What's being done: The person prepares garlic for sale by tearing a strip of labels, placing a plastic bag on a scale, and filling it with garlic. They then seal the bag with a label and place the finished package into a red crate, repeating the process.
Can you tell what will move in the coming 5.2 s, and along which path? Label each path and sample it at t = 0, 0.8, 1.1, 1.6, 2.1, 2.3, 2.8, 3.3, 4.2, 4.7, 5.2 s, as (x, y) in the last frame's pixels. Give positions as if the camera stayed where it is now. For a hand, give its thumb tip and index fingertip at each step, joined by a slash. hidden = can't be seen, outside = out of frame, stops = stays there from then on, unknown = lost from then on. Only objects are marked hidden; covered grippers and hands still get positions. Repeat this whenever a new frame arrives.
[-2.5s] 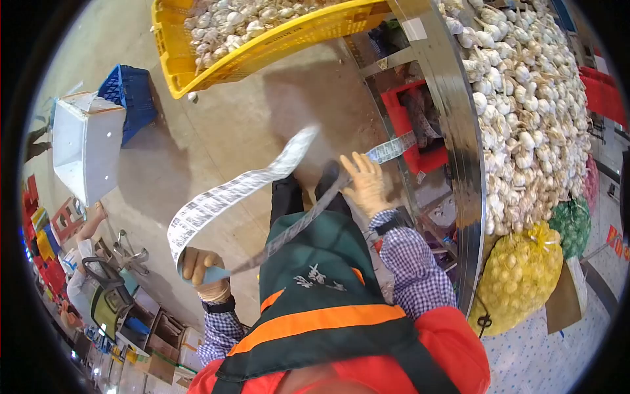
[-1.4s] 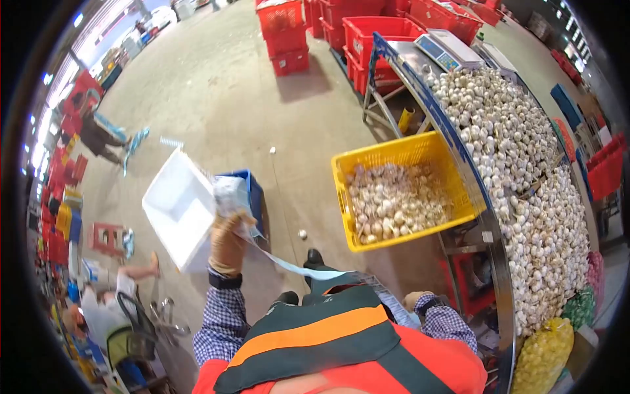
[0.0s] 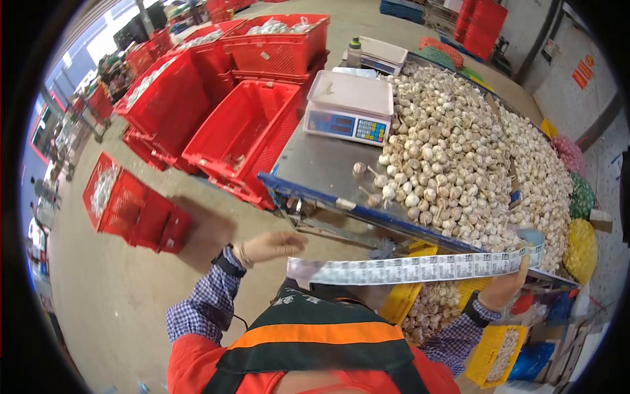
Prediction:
long strip of printed labels: (423, 268) (478, 201) (456, 142) (417, 128) (364, 151) (357, 153) (362, 172) (348, 178) (429, 183) (432, 197) (415, 194)
stack of clear plastic bags: (354, 73) (360, 73) (367, 81) (365, 143) (334, 144) (345, 148) (345, 148) (347, 157) (328, 135) (333, 156) (334, 154)
left hand: (297, 250)/(305, 241) (352, 77)/(348, 70) (360, 76)/(357, 73) (350, 142)/(360, 142) (351, 133)/(361, 140) (355, 138)/(358, 136) (357, 182)/(360, 170) (335, 178)/(340, 154) (318, 142)/(325, 145) (325, 171)/(328, 148) (324, 170)/(330, 164)
right hand: (509, 261)/(521, 253) (465, 207)/(478, 210) (446, 153)/(458, 154) (427, 145)/(424, 140) (365, 162)/(372, 137) (359, 169)/(368, 142) (366, 165)/(368, 162) (348, 160)/(351, 163) (431, 161)/(428, 164) (431, 173)/(441, 186) (414, 172)/(419, 182)

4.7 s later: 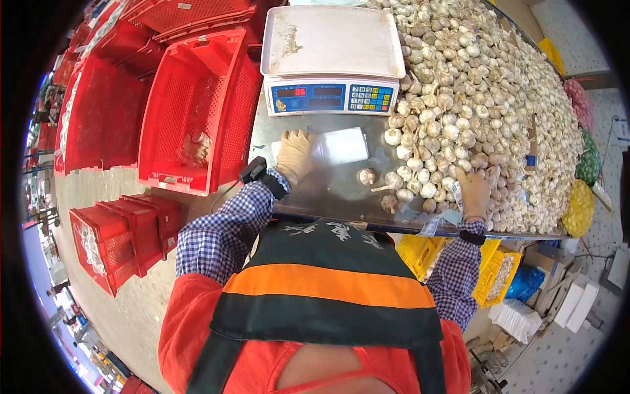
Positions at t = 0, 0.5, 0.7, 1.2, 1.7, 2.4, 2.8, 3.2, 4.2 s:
long strip of printed labels: (455, 202) (438, 209) (442, 211) (389, 193) (360, 184) (346, 197) (342, 213) (336, 212) (337, 202)
stack of clear plastic bags: (323, 149) (326, 159) (328, 171) (326, 151) (310, 149) stops
left hand: (315, 166)/(311, 131) (316, 178)/(323, 168) (312, 176)/(320, 162) (322, 153)/(331, 130) (342, 179)/(345, 164) (340, 174)/(325, 158) (338, 192)/(321, 152) (332, 188)/(309, 152) (335, 191)/(334, 171)
right hand: (457, 171)/(466, 184) (439, 179)/(442, 186) (448, 179)/(450, 180) (391, 164)/(387, 154) (361, 156)/(363, 150) (351, 161)/(344, 154) (346, 183)/(342, 179) (336, 184)/(333, 179) (362, 167)/(358, 148)

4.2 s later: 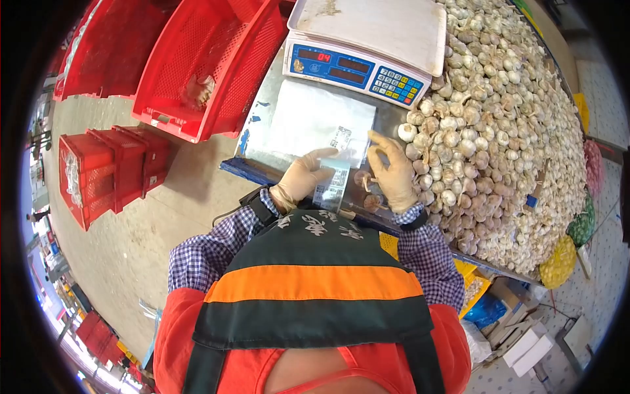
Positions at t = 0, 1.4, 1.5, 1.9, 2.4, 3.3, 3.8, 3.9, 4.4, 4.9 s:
long strip of printed labels: (332, 185) (352, 175) (354, 179) (349, 178) (433, 240) (374, 204) (372, 196) (372, 199) (362, 198) (358, 177)
single clear plastic bag: (323, 123) (332, 95) (341, 86) (341, 86) (341, 86) (341, 86) (341, 86) (341, 86) (341, 86) hidden
left hand: (333, 172)/(336, 151) (325, 76)/(325, 55) (331, 113)/(339, 101) (321, 136)/(337, 124) (328, 145)/(350, 129) (328, 138)/(336, 130) (333, 130)/(342, 122) (333, 131)/(344, 122) (329, 85)/(330, 83) (327, 120)/(337, 111)
right hand: (369, 156)/(371, 135) (349, 136)/(353, 139) (351, 138)/(356, 142) (339, 136)/(354, 142) (466, 240)/(470, 233) (377, 185)/(374, 182) (366, 180)/(367, 180) (366, 176)/(364, 178) (358, 182)/(356, 174) (354, 145)/(356, 153)

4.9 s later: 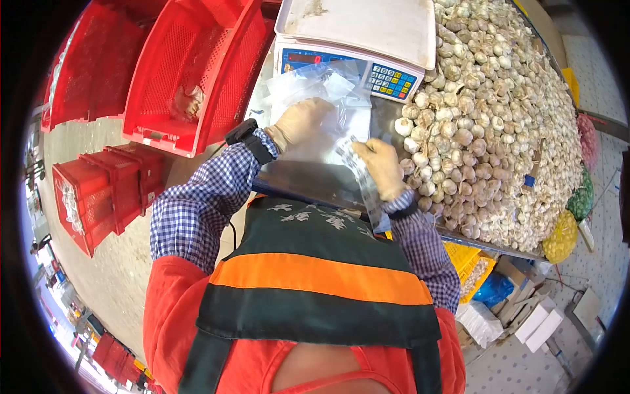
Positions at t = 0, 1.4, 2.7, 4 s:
long strip of printed labels: (361, 177) (360, 167) (357, 165) (360, 170)
left hand: (324, 123)/(334, 113) (310, 45)/(309, 37) (319, 64)/(318, 59) (319, 69)/(320, 71)
right hand: (354, 147)/(357, 154) (351, 133)/(358, 141) (350, 129)/(357, 134) (347, 132)/(351, 136)

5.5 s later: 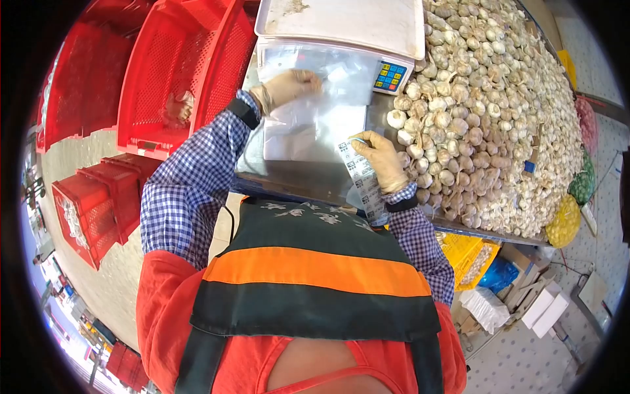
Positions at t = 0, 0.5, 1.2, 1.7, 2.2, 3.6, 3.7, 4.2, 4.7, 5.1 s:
long strip of printed labels: (363, 177) (347, 164) (369, 177) (347, 162) (377, 185) (367, 178) (369, 176) (348, 163) (388, 180) (447, 256)
left hand: (319, 88)/(322, 91) (328, 138)/(337, 124) (319, 111)/(323, 113) (338, 123)/(350, 114) (319, 128)/(326, 120) (318, 125)/(325, 121) (320, 119)/(323, 117) (326, 101)/(332, 85) (319, 135)/(333, 124) (318, 111)/(321, 113)
right hand: (353, 144)/(351, 141) (331, 129)/(347, 132) (362, 147)/(358, 144) (330, 127)/(341, 129) (369, 154)/(361, 155) (358, 151)/(352, 144) (359, 149)/(354, 146) (334, 129)/(349, 135) (389, 163)/(377, 159) (468, 255)/(473, 250)

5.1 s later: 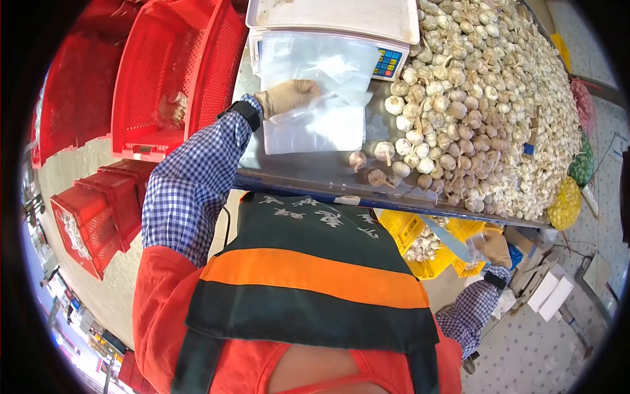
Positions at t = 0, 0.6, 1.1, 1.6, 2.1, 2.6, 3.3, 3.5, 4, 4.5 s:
long strip of printed labels: (453, 241) (470, 273) (381, 174) (356, 163) (384, 171) (362, 162) (382, 171) (381, 165) (338, 131) (382, 171)
left hand: (315, 101)/(317, 103) (316, 94)/(320, 95) (316, 91)/(319, 93) (326, 130)/(337, 114) (324, 121)/(334, 109) (298, 43)/(298, 40) (319, 122)/(329, 114) (310, 108)/(318, 106) (323, 109)/(331, 93) (321, 127)/(333, 116)
right hand: (474, 240)/(478, 234) (514, 281)/(514, 274) (368, 133)/(366, 137) (338, 122)/(355, 123) (381, 144)/(373, 133) (343, 121)/(347, 127) (377, 140)/(368, 134) (369, 134)/(362, 132) (331, 111)/(346, 117) (374, 143)/(369, 132)

